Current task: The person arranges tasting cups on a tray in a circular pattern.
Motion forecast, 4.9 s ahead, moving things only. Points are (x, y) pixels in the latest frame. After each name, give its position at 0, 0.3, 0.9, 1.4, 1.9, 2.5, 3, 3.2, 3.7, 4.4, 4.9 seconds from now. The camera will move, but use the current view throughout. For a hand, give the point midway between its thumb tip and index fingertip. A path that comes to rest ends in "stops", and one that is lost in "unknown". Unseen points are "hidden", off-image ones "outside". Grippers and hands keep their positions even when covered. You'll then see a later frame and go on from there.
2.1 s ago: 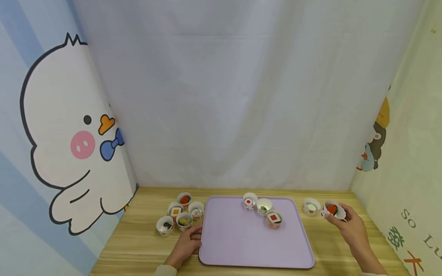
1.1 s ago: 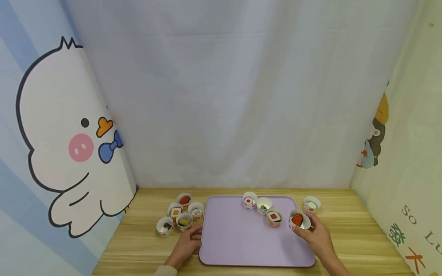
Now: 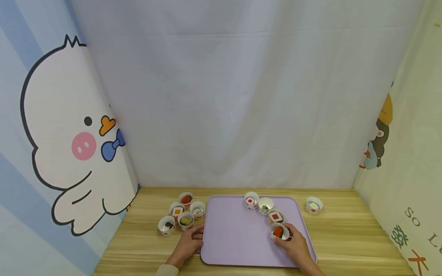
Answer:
right hand: (272, 227) (270, 226) (270, 226) (278, 217) (291, 202) (309, 189) (308, 190) (308, 192) (308, 196) (304, 199) (304, 199)

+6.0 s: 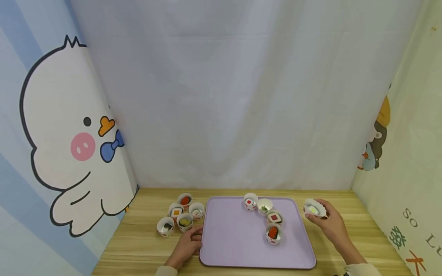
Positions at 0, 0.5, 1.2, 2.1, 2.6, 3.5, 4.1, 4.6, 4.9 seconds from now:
paper cup with pale green square sushi: (315, 210) (304, 222) (287, 241) (277, 253) (275, 253) (264, 246) stops
right hand: (302, 203) (292, 213) (276, 233) (266, 246) (266, 246) (267, 244) (279, 231) (296, 223) (300, 223)

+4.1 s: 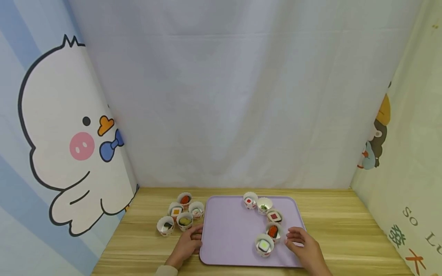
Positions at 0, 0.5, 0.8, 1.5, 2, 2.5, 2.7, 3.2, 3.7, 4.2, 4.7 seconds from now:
left hand: (201, 229) (201, 229) (201, 229) (202, 229) (201, 229) (202, 229) (202, 229) (202, 230) (197, 226) (175, 215) (163, 220)
right hand: (279, 230) (296, 222) (300, 222) (300, 227) stops

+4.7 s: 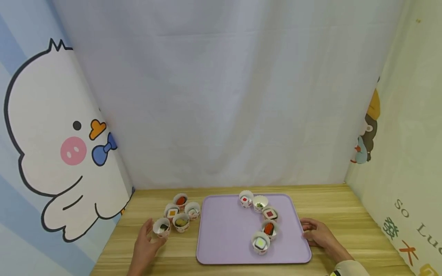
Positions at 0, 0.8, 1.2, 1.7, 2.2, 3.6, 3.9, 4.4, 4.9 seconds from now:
paper cup with black and white rice ball: (162, 228) (161, 228) (161, 227) (156, 229) (152, 224) (224, 229) (231, 233) (240, 237) (242, 240)
left hand: (159, 222) (161, 221) (162, 223) (159, 224) (155, 219) (222, 224) (230, 229) (238, 233) (239, 235)

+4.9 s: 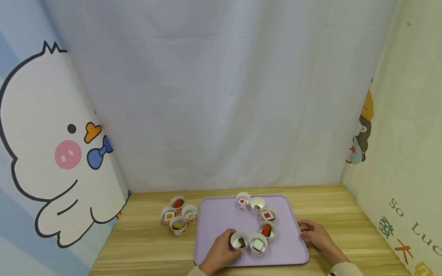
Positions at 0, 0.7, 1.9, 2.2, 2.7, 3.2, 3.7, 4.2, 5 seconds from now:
paper cup with olive-yellow sushi: (178, 225) (178, 225) (178, 225) (178, 225) (178, 225) (178, 224) (179, 224) (179, 225) (188, 220)
left hand: (237, 237) (229, 229) (178, 217) (172, 219) (176, 223) (180, 219) (180, 218) (181, 219) (188, 213)

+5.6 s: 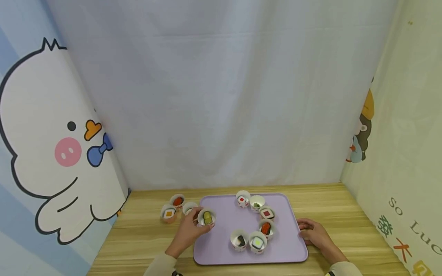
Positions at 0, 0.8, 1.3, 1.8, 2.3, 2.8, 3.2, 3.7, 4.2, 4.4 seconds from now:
paper cup with olive-yellow sushi: (207, 219) (220, 228) (224, 230) (224, 233) stops
left hand: (208, 212) (220, 223) (224, 225) (224, 228) (221, 225) (210, 210) (194, 201) (173, 194) (161, 199) (161, 204)

